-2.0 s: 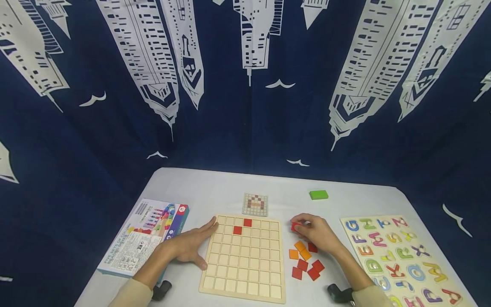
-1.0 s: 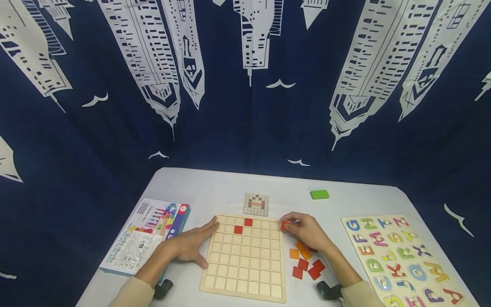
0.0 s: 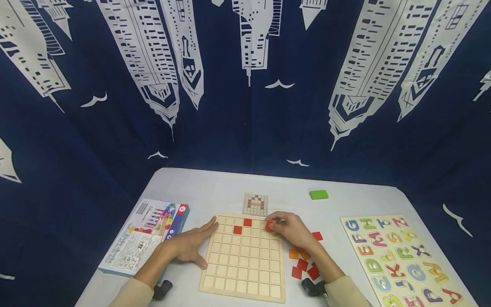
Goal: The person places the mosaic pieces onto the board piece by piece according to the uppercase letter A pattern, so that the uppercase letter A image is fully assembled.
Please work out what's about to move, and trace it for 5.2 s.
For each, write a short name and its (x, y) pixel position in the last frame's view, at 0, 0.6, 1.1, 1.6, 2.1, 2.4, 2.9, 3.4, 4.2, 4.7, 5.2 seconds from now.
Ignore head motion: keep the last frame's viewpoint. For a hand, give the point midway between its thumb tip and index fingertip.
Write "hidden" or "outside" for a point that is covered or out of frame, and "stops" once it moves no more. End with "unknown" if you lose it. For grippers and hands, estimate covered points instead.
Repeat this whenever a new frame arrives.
red square tile: (269, 226) (261, 227) (258, 229) stops
right hand: (272, 224) (265, 223) stops

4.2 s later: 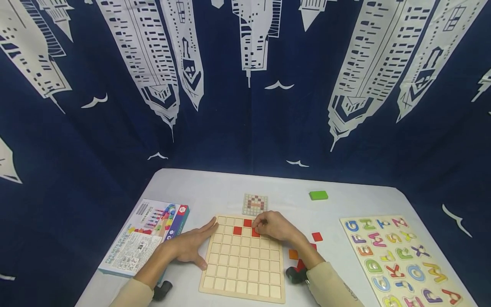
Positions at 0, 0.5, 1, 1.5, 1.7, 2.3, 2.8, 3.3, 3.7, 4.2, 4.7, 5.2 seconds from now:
right hand: (261, 229) (261, 228) (264, 228) (277, 228) (284, 228) (301, 227) (313, 228) (321, 233) (320, 235) (320, 236) (318, 235) (316, 232)

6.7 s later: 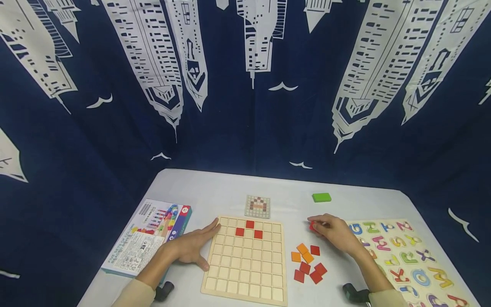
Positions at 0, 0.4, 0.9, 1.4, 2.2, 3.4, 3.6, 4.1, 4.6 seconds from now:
red square tile: (313, 226) (310, 224) (302, 223) (293, 222) (278, 223) (259, 227) (256, 229) (249, 232) (239, 237)
right hand: (315, 224) (313, 221) (305, 220) (296, 219) (281, 220) (263, 224) (259, 226) (253, 229) (243, 234)

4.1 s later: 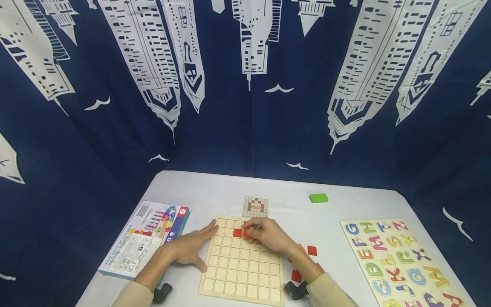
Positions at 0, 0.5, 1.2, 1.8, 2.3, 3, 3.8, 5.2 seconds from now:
red square tile: (246, 233) (236, 238) (227, 241) stops
right hand: (250, 230) (240, 234) (232, 238) (231, 237) (230, 238) (231, 240) (233, 240) (252, 234)

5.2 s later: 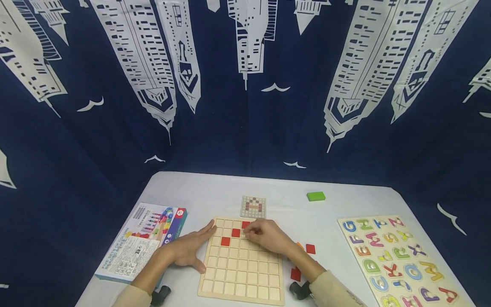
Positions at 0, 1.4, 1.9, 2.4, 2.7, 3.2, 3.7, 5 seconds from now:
right hand: (250, 234) (271, 233) (278, 232) (290, 234) (297, 237) (306, 242) (313, 248) (313, 247)

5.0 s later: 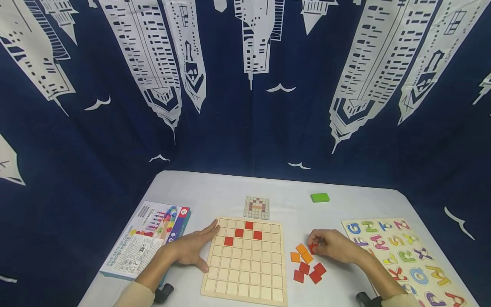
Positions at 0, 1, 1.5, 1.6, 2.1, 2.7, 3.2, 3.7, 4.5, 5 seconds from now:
red square tile: (313, 248) (310, 242) (306, 240) (304, 240) (297, 239) (290, 238) (285, 238) (279, 237) (270, 238) (261, 242)
right hand: (316, 249) (313, 243) (307, 240) (306, 240) (299, 239) (291, 237) (286, 236) (281, 235) (272, 237) (264, 239)

